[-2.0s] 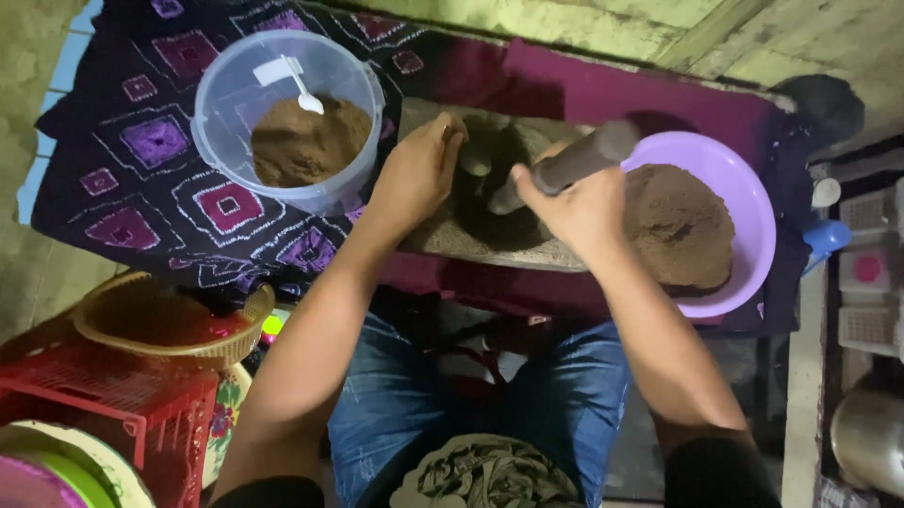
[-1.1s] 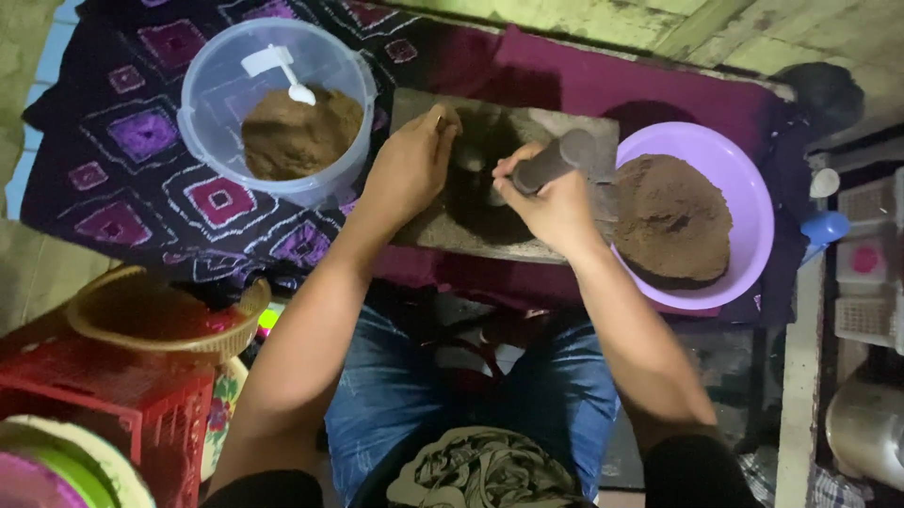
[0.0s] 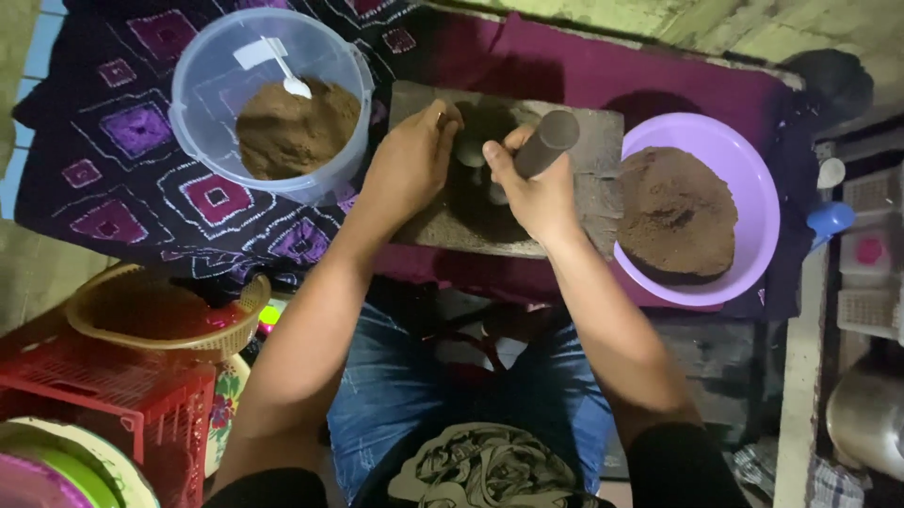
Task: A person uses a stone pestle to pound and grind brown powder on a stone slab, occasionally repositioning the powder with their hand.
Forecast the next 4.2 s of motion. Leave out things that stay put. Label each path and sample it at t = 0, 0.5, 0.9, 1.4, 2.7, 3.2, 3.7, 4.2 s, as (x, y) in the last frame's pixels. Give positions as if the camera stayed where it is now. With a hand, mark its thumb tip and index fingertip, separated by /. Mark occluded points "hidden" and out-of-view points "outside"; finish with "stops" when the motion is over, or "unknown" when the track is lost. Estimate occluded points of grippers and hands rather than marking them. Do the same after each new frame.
dark stone pestle: (537, 154) (528, 156) (571, 183) (562, 194) (558, 181) (562, 203) (580, 222) (574, 157)
right hand: (492, 144)/(506, 165) (484, 152)/(499, 169) (513, 156)/(522, 181) (515, 164)/(519, 189) (500, 166)/(517, 166) (512, 177)/(520, 188) (528, 191)/(537, 214) (529, 140)/(544, 154)

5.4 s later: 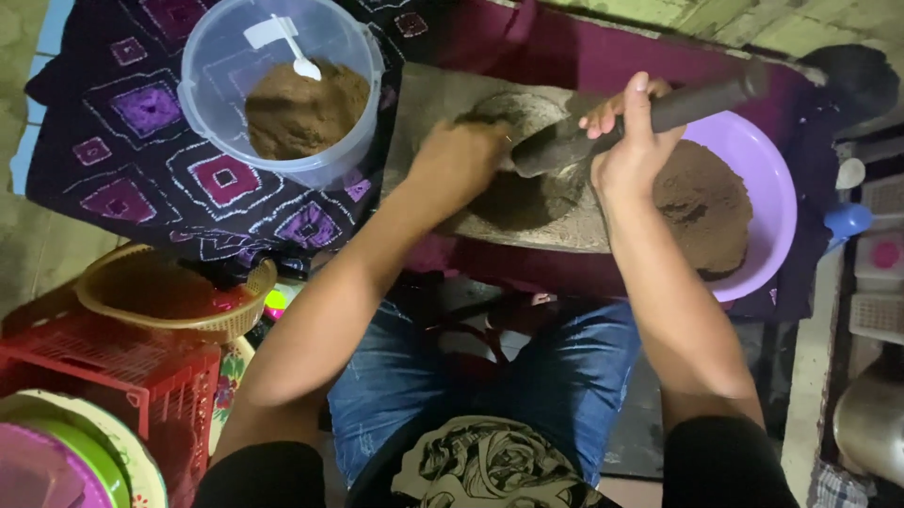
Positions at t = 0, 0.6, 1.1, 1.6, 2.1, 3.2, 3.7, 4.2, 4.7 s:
dark stone pestle: (633, 119) (635, 123) (635, 125) (636, 130) (627, 130) (641, 142) stops
left hand: (486, 151)/(495, 151) (511, 166)/(499, 151) (498, 150)/(488, 153) (499, 117)/(479, 124) (513, 147)/(502, 152) (485, 160)/(489, 163) (505, 180)/(499, 188) (489, 148)/(488, 162) (500, 173)/(499, 178)
right hand: (636, 80)/(632, 100) (627, 88)/(625, 109) (622, 88)/(620, 114) (618, 96)/(623, 110) (613, 95)/(615, 119) (658, 102)/(641, 124) (644, 104)/(623, 137) (625, 105)/(620, 128) (618, 103)/(619, 129)

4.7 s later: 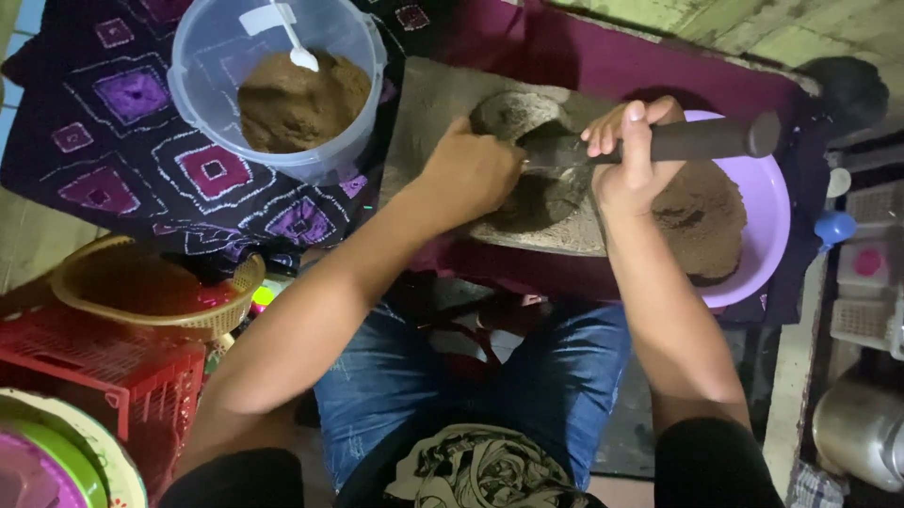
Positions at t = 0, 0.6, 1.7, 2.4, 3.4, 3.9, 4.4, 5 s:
dark stone pestle: (650, 144) (627, 134) (572, 156) (552, 170) (554, 175) (581, 164) (593, 158) (562, 157)
left hand: (503, 173)/(502, 177) (472, 143)/(466, 158) (470, 119)/(469, 123) stops
right hand: (632, 105)/(631, 131) (607, 102)/(608, 129) (533, 134)/(548, 139) (516, 141)/(528, 170) (515, 149)/(535, 158) (547, 128)/(552, 151) (558, 119)/(571, 136) (521, 134)/(537, 144)

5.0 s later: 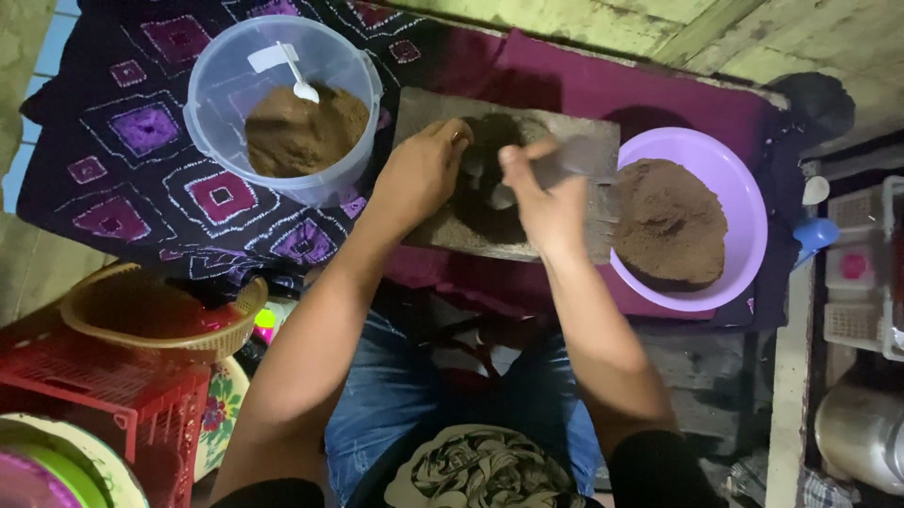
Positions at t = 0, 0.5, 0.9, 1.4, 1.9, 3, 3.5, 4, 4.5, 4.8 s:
dark stone pestle: (548, 171) (559, 180) (568, 192) (564, 189) (557, 183) (561, 202) (556, 191) (555, 179) (547, 182) (568, 183)
right hand: (509, 151)/(524, 160) (528, 151)/(543, 164) (540, 158)/(554, 178) (538, 160)/(551, 173) (526, 157)/(542, 171) (536, 172)/(544, 189) (528, 170)/(541, 184) (526, 155)/(534, 173) (514, 162)/(525, 175) (529, 157)/(549, 176)

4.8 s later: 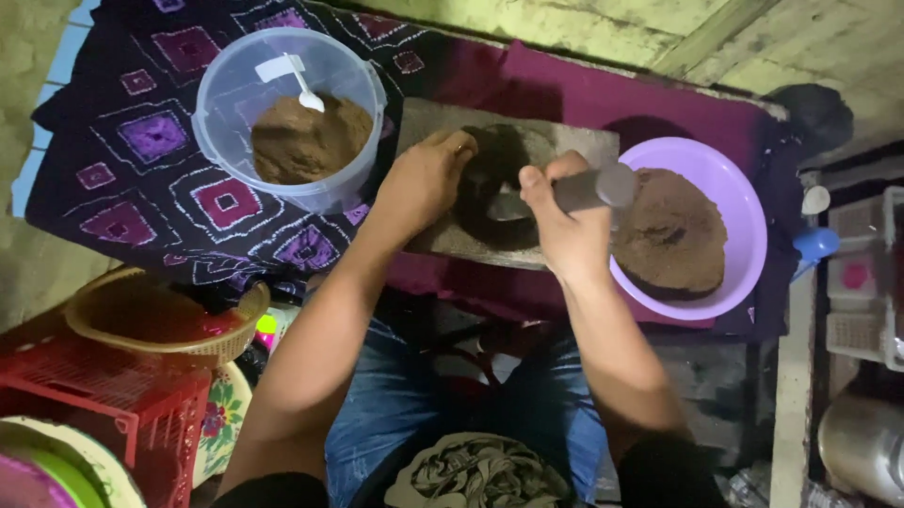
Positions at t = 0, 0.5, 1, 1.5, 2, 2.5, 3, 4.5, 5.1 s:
dark stone pestle: (565, 193) (554, 163) (572, 171) (593, 173) (595, 174) (596, 177) (594, 178) (590, 177) (594, 171)
small metal spoon: (475, 175) (475, 169) (490, 179) (504, 189) (507, 194) (508, 192) (509, 192) (501, 190) (476, 175)
left hand: (467, 152)/(472, 150) (465, 153)/(470, 150) (470, 161)/(470, 161) (484, 170)/(484, 169) (492, 201)/(490, 201) (491, 195)/(492, 194) (494, 195)/(495, 194) (485, 187)/(477, 198) (467, 150)/(464, 152)
right hand: (527, 168)/(546, 186) (513, 180)/(522, 167) (525, 171)/(545, 172) (551, 156)/(566, 173) (549, 157)/(568, 169) (548, 158)/(564, 168) (547, 163)/(567, 168) (546, 159)/(562, 174) (546, 161)/(563, 166)

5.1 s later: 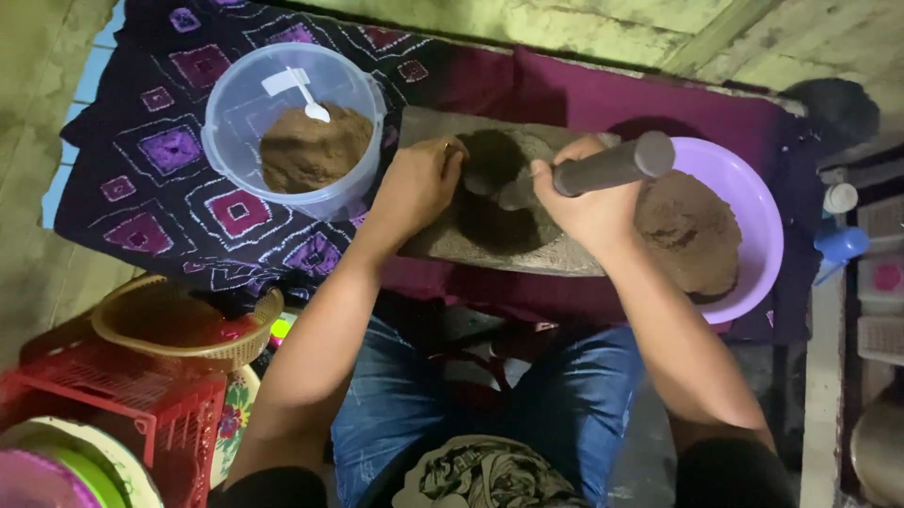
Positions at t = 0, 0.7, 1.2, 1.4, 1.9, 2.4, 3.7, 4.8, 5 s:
dark stone pestle: (589, 172) (543, 182) (549, 181) (540, 180) (550, 183) (551, 179) (575, 173) (542, 179) (537, 177)
right hand: (541, 163)/(558, 168) (505, 193)/(516, 189) (509, 181)/(522, 176) (504, 187)/(519, 183) (511, 187)/(524, 185) (510, 185)/(525, 184) (526, 176)/(540, 180) (506, 179)/(511, 184) (503, 182)/(513, 178)

